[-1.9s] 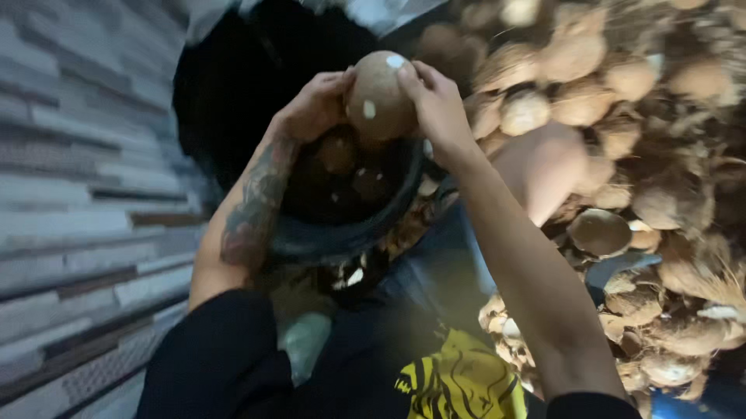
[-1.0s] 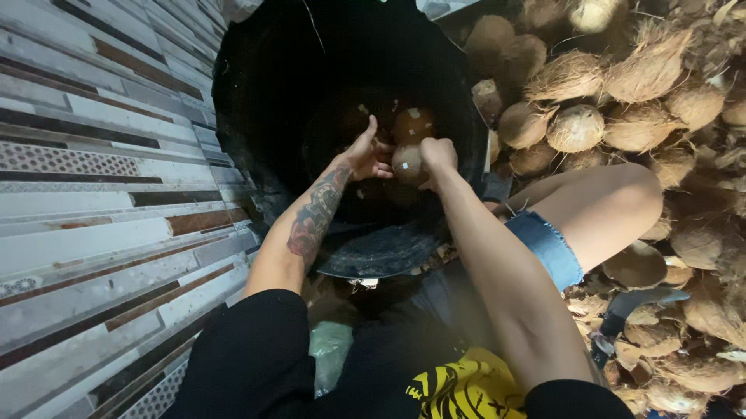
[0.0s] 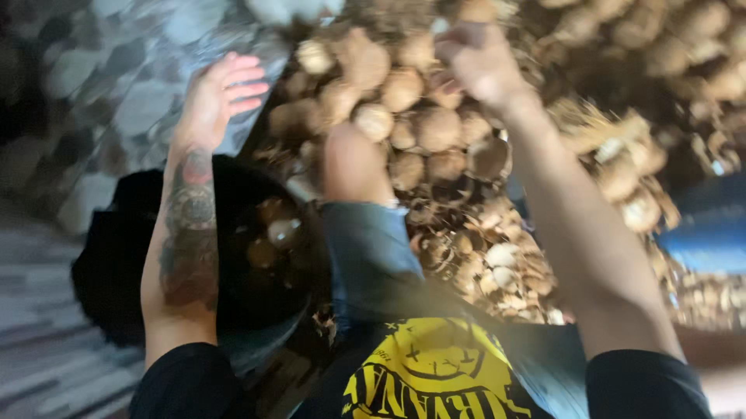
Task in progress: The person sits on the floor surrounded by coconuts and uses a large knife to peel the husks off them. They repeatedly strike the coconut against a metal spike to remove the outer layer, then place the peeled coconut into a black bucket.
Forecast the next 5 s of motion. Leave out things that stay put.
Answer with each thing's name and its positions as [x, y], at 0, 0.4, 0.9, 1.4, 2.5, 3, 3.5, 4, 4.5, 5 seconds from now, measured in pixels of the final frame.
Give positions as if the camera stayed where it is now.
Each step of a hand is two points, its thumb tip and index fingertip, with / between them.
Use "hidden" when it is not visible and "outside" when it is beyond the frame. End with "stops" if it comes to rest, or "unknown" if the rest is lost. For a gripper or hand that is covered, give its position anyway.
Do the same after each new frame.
brown coconut with fibrous tuft: [438, 128] [438, 128] [461, 117] [482, 133] [550, 246] [543, 230] [512, 197] [505, 191] [554, 220] [523, 199]
large curved knife: [519, 191] [519, 191] [510, 193] [557, 169] [601, 214] [602, 216] [672, 218] [629, 212] [611, 197] [691, 219]
left hand: [232, 60]/[258, 67] [450, 103]/[421, 112] [454, 109]/[412, 138] [443, 106]/[445, 121] [518, 204]/[525, 230] [514, 200]/[507, 201] [469, 178]/[479, 175] [461, 173]/[474, 175] [513, 233]/[541, 216] [490, 208]/[514, 181]
right hand: [439, 54]/[433, 56] [567, 185]/[559, 189] [511, 234]/[523, 223] [530, 222]/[534, 221] [539, 226]/[546, 216] [553, 221]/[558, 226] [632, 211]/[619, 217] [565, 230]/[560, 228] [542, 221]/[548, 221] [631, 212]/[631, 219]

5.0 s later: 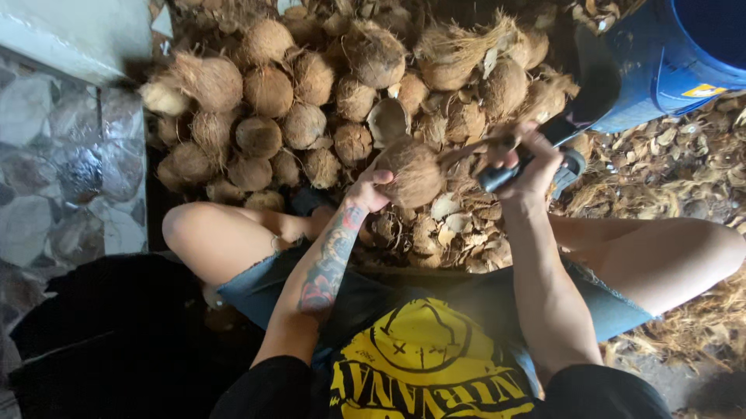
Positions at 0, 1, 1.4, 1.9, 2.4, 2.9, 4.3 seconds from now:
brown coconut with fibrous tuft: [409, 173] [378, 168] [382, 178] [362, 164] [369, 174] [373, 177] [375, 185]
large curved knife: [571, 116] [501, 93] [504, 147] [547, 271] [547, 305] [554, 318] [409, 210]
left hand: [399, 180]/[413, 141] [359, 169]/[373, 149] [371, 158]/[375, 160] [342, 149]/[359, 148] [353, 155]/[356, 162] [360, 156]/[356, 157] [369, 158]/[364, 157]
right hand: [520, 131]/[522, 139] [479, 69]/[494, 74] [480, 155]/[488, 154] [444, 259]/[436, 255] [436, 279]/[436, 283] [434, 270]/[429, 250] [414, 268]/[424, 280]

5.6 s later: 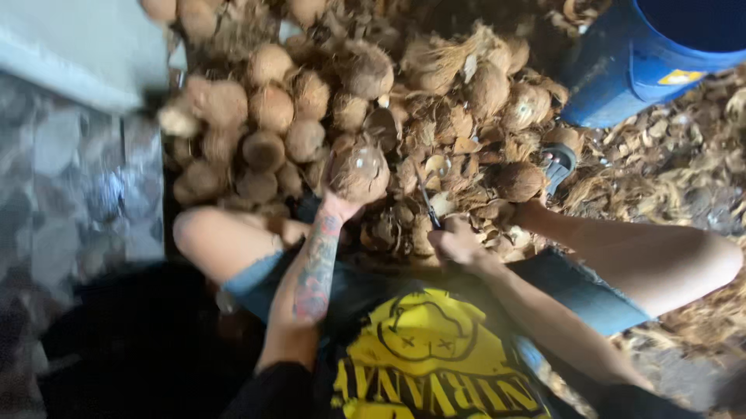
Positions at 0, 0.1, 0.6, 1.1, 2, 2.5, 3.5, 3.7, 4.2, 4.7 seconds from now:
brown coconut with fibrous tuft: [357, 173] [361, 177] [355, 172] [358, 174] [366, 169] [378, 177] [366, 182] [371, 179] [366, 179] [381, 176]
large curved knife: [427, 200] [435, 197] [438, 205] [435, 235] [395, 200] [416, 216] [401, 215] [427, 211] [407, 206] [406, 209]
left hand: [343, 160]/[366, 161] [347, 161]/[365, 164] [329, 151]/[349, 150] [336, 154]/[354, 154] [364, 159]/[372, 145] [380, 168]/[391, 158] [350, 153]/[361, 160] [353, 166]/[364, 173] [348, 163]/[362, 163] [377, 165]/[378, 149]
right hand: [431, 247]/[433, 255] [439, 245]/[446, 246] [439, 245]/[444, 266] [424, 256]/[429, 271] [409, 259]/[416, 262] [414, 284]/[418, 297] [415, 256]/[423, 257] [426, 243]/[435, 266] [417, 261]/[424, 273] [412, 271]/[413, 288]

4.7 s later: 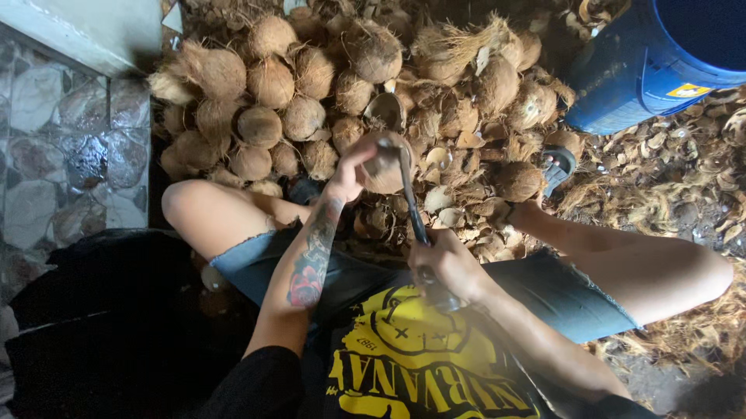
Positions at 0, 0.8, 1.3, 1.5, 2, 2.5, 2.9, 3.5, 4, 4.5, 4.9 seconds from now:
brown coconut with fibrous tuft: [385, 163] [368, 155] [365, 163] [369, 172] [359, 160] [363, 159] [366, 162] [365, 165] [366, 161] [360, 159] [364, 155]
large curved knife: [411, 200] [440, 197] [416, 193] [464, 203] [447, 171] [440, 199] [447, 235] [401, 190] [468, 270] [518, 232] [427, 179]
left hand: [382, 151]/[384, 135] [347, 140]/[360, 142] [349, 144]/[367, 146] [357, 143]/[367, 146] [339, 142]/[350, 140] [338, 142]/[358, 140] [371, 184]/[356, 142] [352, 139]/[357, 149] [352, 146]/[363, 148] [338, 142]/[352, 142] [330, 133]/[354, 130]
right hand: [412, 263]/[413, 281] [441, 241]/[444, 255] [422, 250]/[428, 267] [439, 235]/[445, 242] [445, 233]/[448, 251] [432, 241]/[428, 234] [460, 298]/[491, 295] [423, 249]/[424, 251] [416, 243]/[423, 247] [441, 242]/[448, 237] [425, 235]/[429, 248]

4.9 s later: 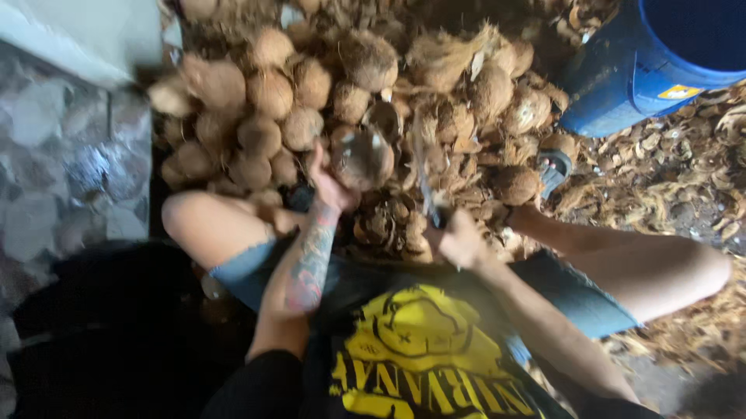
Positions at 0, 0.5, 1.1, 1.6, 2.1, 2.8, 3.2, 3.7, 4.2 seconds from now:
brown coconut with fibrous tuft: [361, 161] [368, 168] [367, 167] [368, 173] [374, 185] [367, 173] [369, 166] [365, 170] [365, 163]
large curved knife: [424, 180] [400, 199] [427, 231] [576, 316] [502, 190] [564, 312] [457, 200] [438, 176] [440, 195]
left hand: [327, 140]/[351, 136] [351, 148]/[360, 152] [354, 150]/[362, 146] [354, 150]/[361, 161] [365, 157]/[373, 166] [354, 148]/[364, 163] [353, 148]/[368, 152] [357, 155]/[371, 154] [336, 145]/[353, 148]
right hand: [424, 236]/[429, 249] [403, 251]/[410, 261] [407, 269]/[404, 280] [433, 261]/[437, 249] [433, 234]/[441, 245] [431, 250]/[437, 248] [441, 233]/[448, 247] [439, 239]/[445, 257] [430, 238]/[438, 251]

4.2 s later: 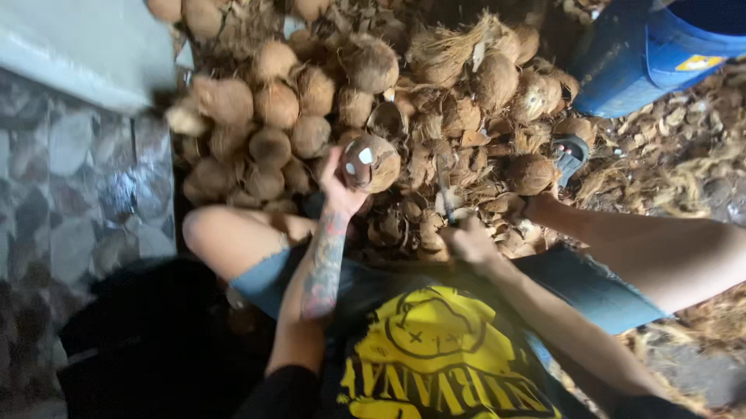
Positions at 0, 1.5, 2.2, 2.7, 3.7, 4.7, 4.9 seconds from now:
brown coconut with fibrous tuft: [371, 164] [372, 187] [370, 178] [370, 184] [365, 176] [373, 180] [370, 174]
large curved knife: [445, 192] [594, 304] [445, 234] [574, 311] [393, 199] [559, 258] [409, 205]
left hand: [341, 149]/[358, 151] [365, 164]/[372, 171] [359, 160]/[368, 161] [360, 164]/[368, 175] [354, 155]/[365, 158] [360, 157]/[374, 165] [351, 150]/[366, 156]
right hand: [436, 236]/[446, 249] [450, 251]/[447, 255] [435, 246]/[436, 255] [441, 253]/[441, 257] [419, 245]/[424, 248] [454, 258]/[467, 251] [411, 249]/[418, 254]

